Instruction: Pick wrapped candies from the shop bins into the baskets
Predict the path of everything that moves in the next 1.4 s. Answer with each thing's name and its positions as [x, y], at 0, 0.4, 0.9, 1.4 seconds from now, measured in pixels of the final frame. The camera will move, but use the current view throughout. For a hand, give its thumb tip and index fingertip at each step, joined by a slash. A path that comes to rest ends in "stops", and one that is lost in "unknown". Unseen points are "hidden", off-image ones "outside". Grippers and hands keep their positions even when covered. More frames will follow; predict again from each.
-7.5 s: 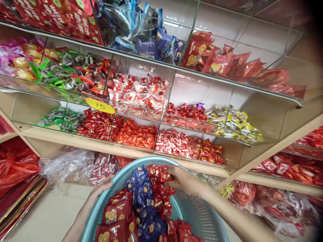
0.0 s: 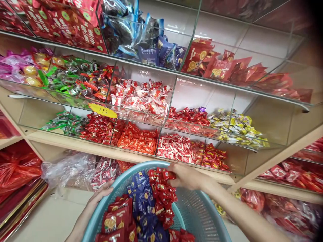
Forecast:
light blue plastic basket: [155, 207] [152, 207] [155, 205] [150, 203]
right hand: [171, 182]/[173, 181] [163, 184]/[162, 180] [162, 173]/[162, 169] [155, 176]/[156, 171]

